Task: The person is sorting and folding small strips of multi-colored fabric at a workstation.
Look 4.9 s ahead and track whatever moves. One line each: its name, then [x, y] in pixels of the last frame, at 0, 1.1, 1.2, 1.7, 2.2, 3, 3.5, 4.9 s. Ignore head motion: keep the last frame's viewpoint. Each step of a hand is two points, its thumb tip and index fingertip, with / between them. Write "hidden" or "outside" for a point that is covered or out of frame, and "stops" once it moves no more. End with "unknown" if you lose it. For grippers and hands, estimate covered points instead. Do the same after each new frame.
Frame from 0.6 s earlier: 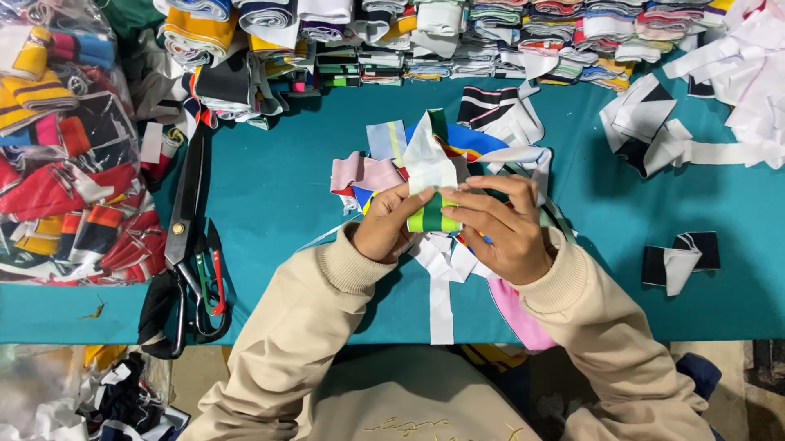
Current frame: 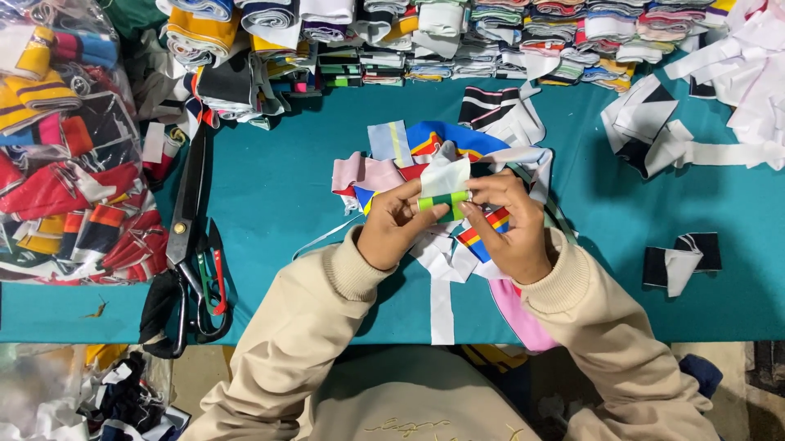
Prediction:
left hand: [445, 207]/[445, 169] [430, 191]/[440, 163] [429, 189]/[439, 162] [445, 209]/[444, 169] [437, 199]/[440, 161] [447, 216]/[437, 157] [436, 196]/[422, 148] [448, 209]/[439, 152]
right hand: [463, 202]/[463, 190] [464, 208]/[446, 209] [463, 212]/[446, 211] [474, 197]/[482, 179] [472, 202]/[460, 199] [468, 203]/[464, 187] [473, 204]/[462, 189] [452, 216]/[461, 177]

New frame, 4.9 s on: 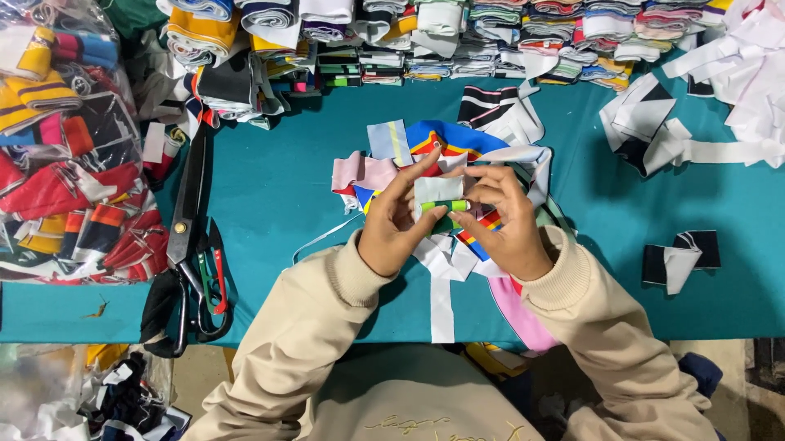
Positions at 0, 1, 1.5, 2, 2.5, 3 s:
green and white striped fabric strip: [440, 200] [441, 185] [449, 203] [449, 204] [449, 210] [449, 215]
left hand: [448, 207]/[438, 150] [434, 203]/[444, 171] [439, 216]/[444, 162] [441, 205]/[446, 189] [445, 221]/[443, 172] [448, 228]/[442, 162]
right hand: [452, 214]/[461, 175] [471, 201]/[454, 180] [455, 206]/[458, 189] [457, 205]/[455, 190] [456, 221]/[454, 198] [460, 219]/[456, 196]

